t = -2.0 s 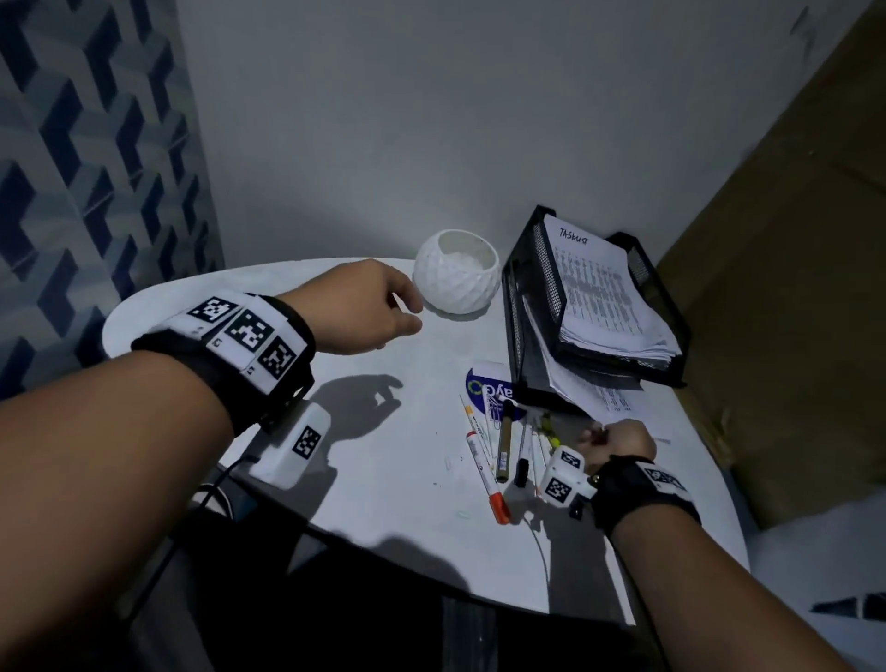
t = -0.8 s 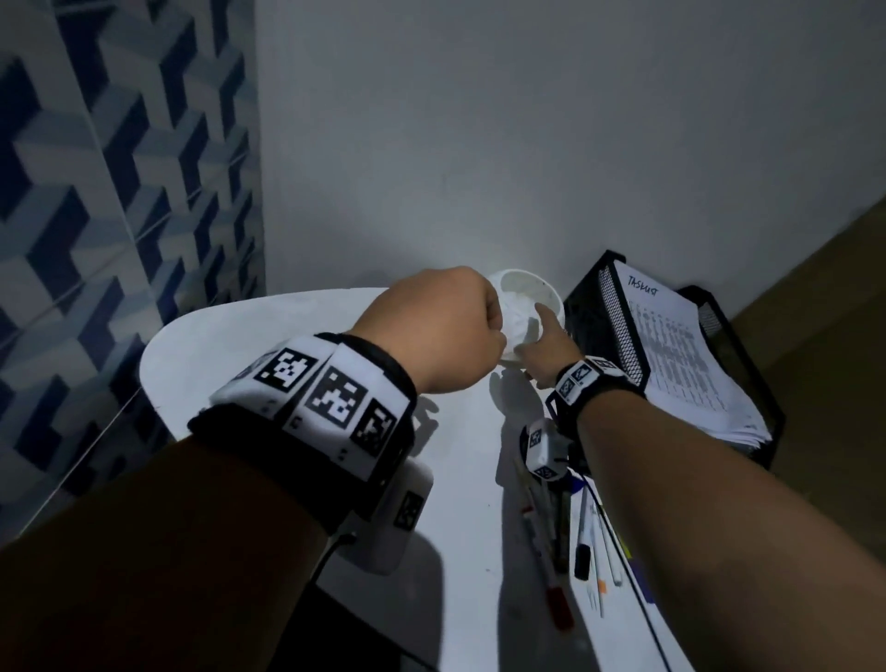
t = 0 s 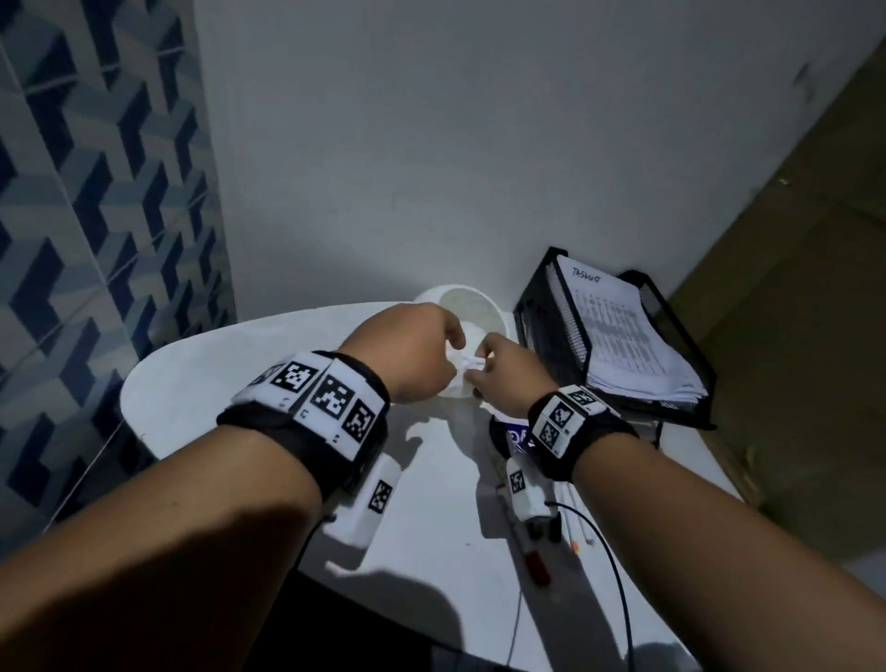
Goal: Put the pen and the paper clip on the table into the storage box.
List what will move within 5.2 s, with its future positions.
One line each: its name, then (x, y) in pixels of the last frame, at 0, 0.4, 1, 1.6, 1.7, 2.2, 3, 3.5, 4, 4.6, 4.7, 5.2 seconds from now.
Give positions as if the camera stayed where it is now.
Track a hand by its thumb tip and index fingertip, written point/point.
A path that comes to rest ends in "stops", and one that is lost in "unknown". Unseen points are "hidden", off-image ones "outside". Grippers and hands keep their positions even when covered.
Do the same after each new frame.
white faceted round pot: (462, 337) (465, 388) (477, 403) (458, 387) (455, 387) (459, 400) (536, 460) (468, 404) (465, 406) (467, 413) (468, 415) (505, 441)
red-capped marker and thin white pen: (525, 543) (525, 543) (525, 543) (492, 474) (497, 468) (540, 432) (538, 454) (482, 415) stops
gold and white pen bunch: (540, 486) (540, 486) (540, 486) (540, 486) (540, 486) (540, 486) (540, 486) (540, 486) (529, 461) (532, 456) (533, 455) (627, 399)
left hand: (447, 360)/(464, 336) (443, 412)/(452, 396) (453, 420)/(471, 402) (435, 403)/(458, 386) (433, 404)/(456, 385) (429, 416)/(447, 400) (488, 472)/(501, 463) (430, 429)/(444, 407) (426, 433)/(440, 410) (429, 435)/(443, 416) (429, 438)/(444, 417) (462, 454)/(479, 440)
right hand: (469, 372)/(478, 362) (507, 420)/(506, 380) (510, 507)/(512, 502) (502, 493)/(501, 476) (503, 489)/(507, 464) (529, 432)/(532, 453) (568, 371)/(565, 365) (552, 450)/(553, 458) (536, 469)/(552, 464) (527, 481)/(534, 464) (522, 485)/(533, 473) (597, 377)/(597, 368)

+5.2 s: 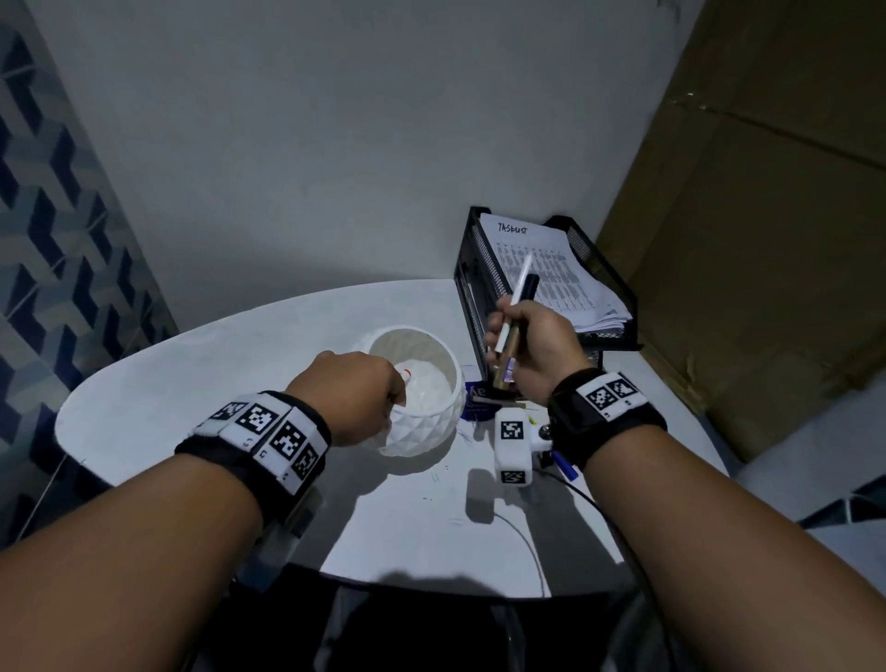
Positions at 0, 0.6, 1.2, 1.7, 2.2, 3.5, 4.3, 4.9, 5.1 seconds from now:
white faceted round pot: (415, 389) (440, 390) (426, 393) (423, 390) (421, 390) (453, 390) (436, 391) (432, 406) (432, 406)
gold and white pen bunch: (514, 327) (439, 403) (439, 403) (439, 403) (439, 403) hidden hidden hidden hidden
white marker with black cap: hidden hidden hidden (531, 416) (515, 351) (453, 402) stops
yellow-blue pen and white pencil: (563, 464) (563, 464) hidden hidden hidden (539, 420) (547, 417) (472, 362) (446, 387)
left hand: (386, 412)/(404, 398) (398, 412)/(412, 413) (392, 410)/(410, 407) (386, 408)/(401, 409) (385, 406)/(404, 404) (420, 410)/(432, 407) (404, 408)/(417, 406) (402, 418)/(411, 424) (393, 419)/(402, 423)
right hand: (504, 317)/(501, 308) (505, 320)/(502, 322) (505, 434)/(511, 426) (526, 439)/(531, 440) (507, 367)/(504, 375) (554, 434)/(550, 419) (537, 445)/(542, 438) (478, 321)/(478, 313) (469, 325)/(458, 314)

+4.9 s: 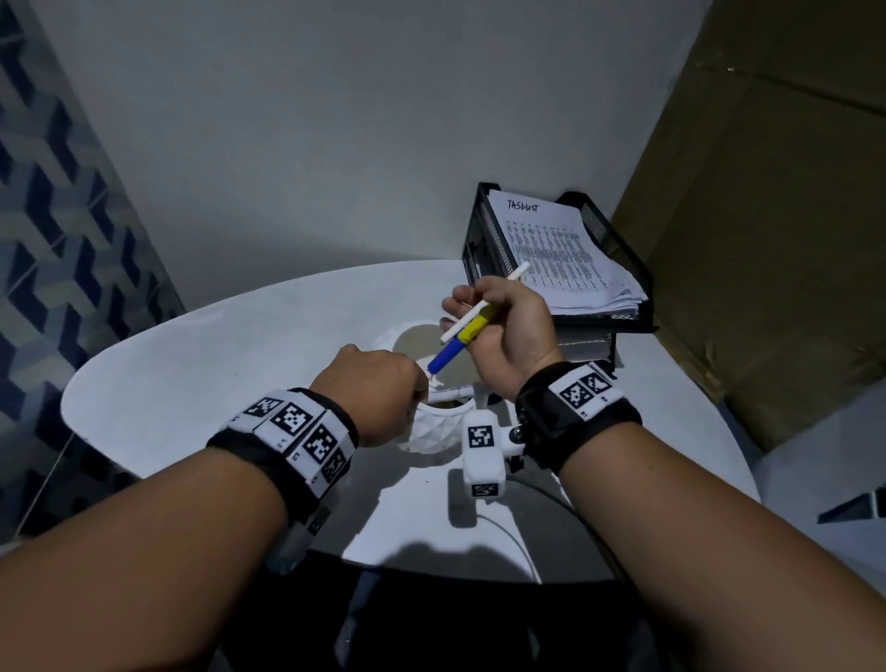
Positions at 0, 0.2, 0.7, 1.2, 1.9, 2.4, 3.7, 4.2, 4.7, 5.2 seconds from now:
white faceted round pot: (432, 388) (432, 387) (422, 368) (442, 421) (416, 370) (409, 369) (431, 392) (435, 390) (429, 388) (423, 388)
yellow-blue pen and white pencil: (464, 337) (435, 364) (424, 361) stops
left hand: (400, 400)/(410, 406) (391, 400)/(401, 405) (390, 386)/(402, 390) (408, 419)/(418, 419) (379, 394)/(392, 384) (375, 393)/(387, 383) (379, 408)/(396, 411) (396, 410)/(411, 405) (389, 408)/(406, 401) (383, 406)/(397, 404)
right hand: (480, 299)/(480, 290) (471, 303)/(459, 292) (460, 357)/(463, 348) (412, 357)/(403, 350) (516, 373)/(511, 383) (527, 396)/(524, 387) (518, 350)/(514, 351) (553, 433)/(554, 431) (552, 407)/(545, 408) (534, 433)/(531, 437)

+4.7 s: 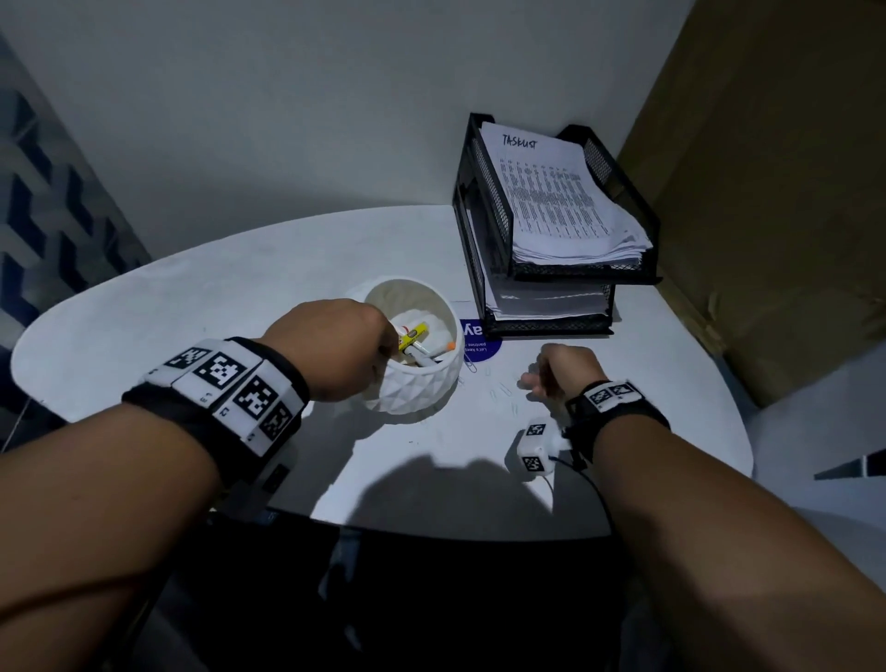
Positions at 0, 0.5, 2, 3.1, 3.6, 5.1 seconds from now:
white faceted round pot: (410, 345) (402, 346) (474, 358) (454, 390) (448, 400) (411, 372)
small paper clip: hidden (518, 397) (542, 412) (509, 453) (470, 333) hidden
left hand: (366, 367)/(385, 360) (358, 365)/(375, 363) (430, 376)/(447, 370) (410, 404)/(427, 400) (401, 413)/(421, 410) (369, 388)/(390, 382)
right hand: (544, 364)/(536, 365) (524, 391)/(521, 395) (554, 425)/(541, 409) (521, 454)/(527, 453) (479, 331)/(470, 332) (526, 383)/(520, 387)

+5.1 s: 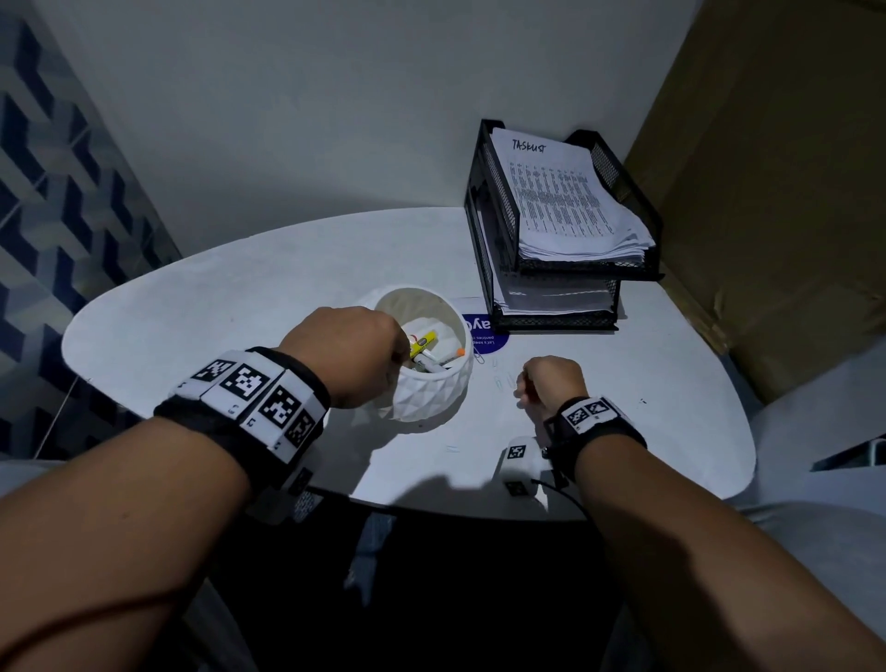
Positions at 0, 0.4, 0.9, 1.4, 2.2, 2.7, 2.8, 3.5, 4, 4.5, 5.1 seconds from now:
white faceted round pot: (421, 355) (414, 356) (419, 363) (381, 362) (376, 357) (369, 354) (366, 354) (382, 362) (399, 367) (400, 357) (397, 356)
small paper clip: (507, 380) (505, 392) (473, 315) hidden hidden hidden hidden hidden hidden hidden hidden
small paper clip: hidden hidden hidden (461, 399) (444, 438) (432, 411) (426, 411) (434, 436) (398, 317) hidden hidden
left hand: (382, 368)/(401, 364) (376, 370)/(398, 363) (379, 373)/(397, 374) (344, 374)/(363, 372) (332, 377)/(357, 366) (329, 370)/(353, 357) (325, 371)/(350, 358) (344, 376)/(364, 369) (365, 373)/(383, 371) (364, 368)/(380, 369) (361, 367)/(380, 365)
right hand: (531, 374)/(525, 377) (509, 381)/(509, 381) (483, 318)/(470, 317) (475, 387)/(461, 387) (459, 440)/(452, 442) (433, 405)/(435, 404) (430, 411)/(434, 407) (443, 432)/(452, 432) (418, 308)/(401, 308) (496, 385)/(505, 388) (502, 392)/(496, 385)

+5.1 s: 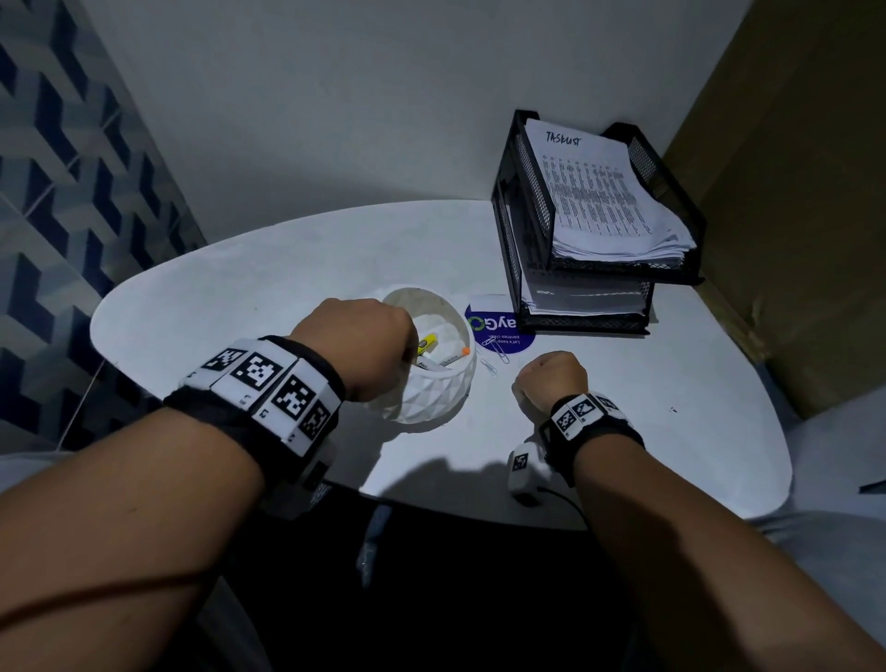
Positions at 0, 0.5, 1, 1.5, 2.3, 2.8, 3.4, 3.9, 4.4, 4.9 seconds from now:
white faceted round pot: (425, 355) (425, 336) (415, 342) (422, 343) (425, 340) (419, 337) (422, 340) (401, 328) (390, 330) (393, 331)
left hand: (389, 364)/(408, 363) (385, 347)/(407, 344) (378, 356)/(398, 349) (385, 358)/(405, 348) (386, 348)/(408, 346) (380, 347)/(399, 344) (384, 358)/(401, 349) (365, 345)/(378, 341) (355, 339)/(372, 340) (356, 341)/(377, 337)
right hand: (528, 394)/(521, 387) (538, 394)/(528, 385) (518, 373)/(516, 373) (528, 402)/(511, 389) (552, 374)/(539, 364) (504, 417)/(512, 416) (459, 270)/(453, 275) (503, 325)/(499, 336) (496, 381)/(487, 369) (526, 351)/(514, 358)

